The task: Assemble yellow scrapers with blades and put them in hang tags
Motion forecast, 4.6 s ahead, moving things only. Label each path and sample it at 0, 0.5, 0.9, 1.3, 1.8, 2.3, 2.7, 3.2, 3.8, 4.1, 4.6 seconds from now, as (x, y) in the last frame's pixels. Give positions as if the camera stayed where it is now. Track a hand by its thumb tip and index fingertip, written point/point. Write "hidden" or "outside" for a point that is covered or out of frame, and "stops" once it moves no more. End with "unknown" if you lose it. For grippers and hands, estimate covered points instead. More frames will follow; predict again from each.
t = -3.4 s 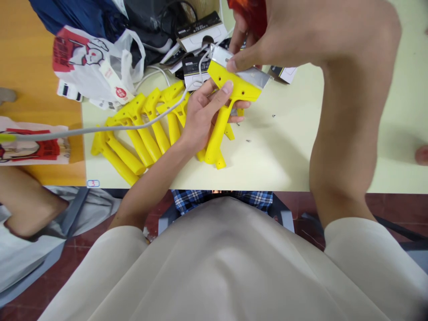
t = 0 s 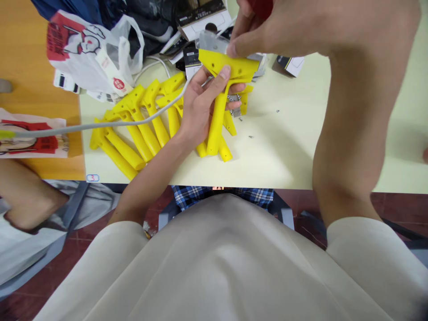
yellow scraper handle: (221, 97) (221, 96) (221, 96) (221, 98) (221, 98) (221, 98) (222, 100) (226, 104) (226, 104) (225, 103) (223, 93)
metal scraper blade: (230, 50) (232, 51) (233, 53) (234, 53) (235, 57) (235, 59) (235, 63) (237, 61) (237, 61) (235, 60) (227, 53)
red-handled screwdriver: (255, 2) (259, 3) (254, 0) outside outside (252, 2) outside outside outside outside hidden
left hand: (236, 64)/(233, 67) (237, 62)/(232, 67) (235, 64)/(234, 66) (236, 66)/(234, 67) (231, 65)/(232, 67) (232, 70)/(233, 69) (240, 70)/(231, 70) (238, 72)/(239, 75) (238, 72)/(235, 74) (237, 69)/(232, 73) (230, 64)/(228, 71)

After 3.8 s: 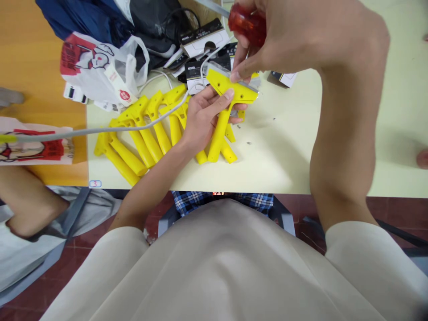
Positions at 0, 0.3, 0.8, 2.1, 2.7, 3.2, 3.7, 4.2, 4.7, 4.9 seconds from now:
yellow scraper handle: (225, 113) (223, 112) (221, 104) (225, 114) stops
metal scraper blade: (234, 76) (232, 75) (225, 69) (225, 79) (226, 83) (226, 82) (227, 82) stops
red-handled screwdriver: (239, 20) (238, 19) hidden (277, 66) (278, 75) (279, 71) (278, 72) (276, 70) (275, 71) (285, 65)
left hand: (235, 85)/(232, 86) (234, 83)/(230, 86) (227, 79)/(225, 85) (232, 92)/(234, 91) (239, 92)/(237, 98) (237, 94)/(237, 96) (236, 95)/(239, 98) (236, 96)/(239, 97) (235, 94)/(237, 97) (234, 92)/(235, 95)

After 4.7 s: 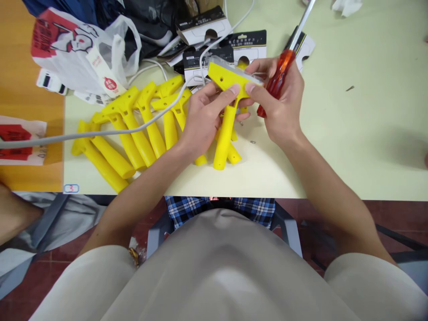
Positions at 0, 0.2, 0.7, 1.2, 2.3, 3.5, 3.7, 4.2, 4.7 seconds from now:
yellow scraper handle: (230, 111) (229, 111) (206, 88) (205, 86) (221, 99) (217, 98) (219, 100) (231, 118) (231, 119)
metal scraper blade: (235, 70) (235, 70) (202, 37) (199, 33) (224, 51) (222, 52) (223, 55) hidden hidden
red-handled screwdriver: (288, 56) (300, 50) (270, 71) (248, 82) (248, 85) (280, 60) (296, 50) (292, 49) (284, 48)
left hand: (241, 83)/(243, 86) (240, 81)/(241, 84) (212, 53)/(209, 55) (213, 52)/(210, 52) (230, 66)/(227, 65) (234, 67)/(233, 67) (232, 70)/(233, 73) (250, 97)/(250, 94) (245, 101)/(250, 96)
right hand: (250, 84)/(261, 75) (266, 65)/(270, 76) (242, 98)/(265, 91) (234, 108)/(245, 99) (234, 105)/(246, 96) (237, 86)/(270, 82) (251, 70)/(277, 76) (241, 78)/(273, 81) (233, 82)/(266, 81)

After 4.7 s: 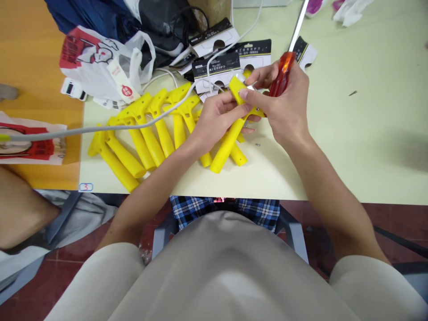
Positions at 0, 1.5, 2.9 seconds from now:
yellow scraper handle: (238, 123) (241, 124) (237, 101)
metal scraper blade: hidden (255, 92) (250, 60)
red-handled screwdriver: (288, 59) (281, 65) (316, 60)
left hand: (252, 106)/(256, 101) (261, 107)/(259, 100) (257, 106)/(240, 49)
right hand: (241, 89)/(271, 88) (238, 95)/(270, 92) (265, 80)/(283, 78)

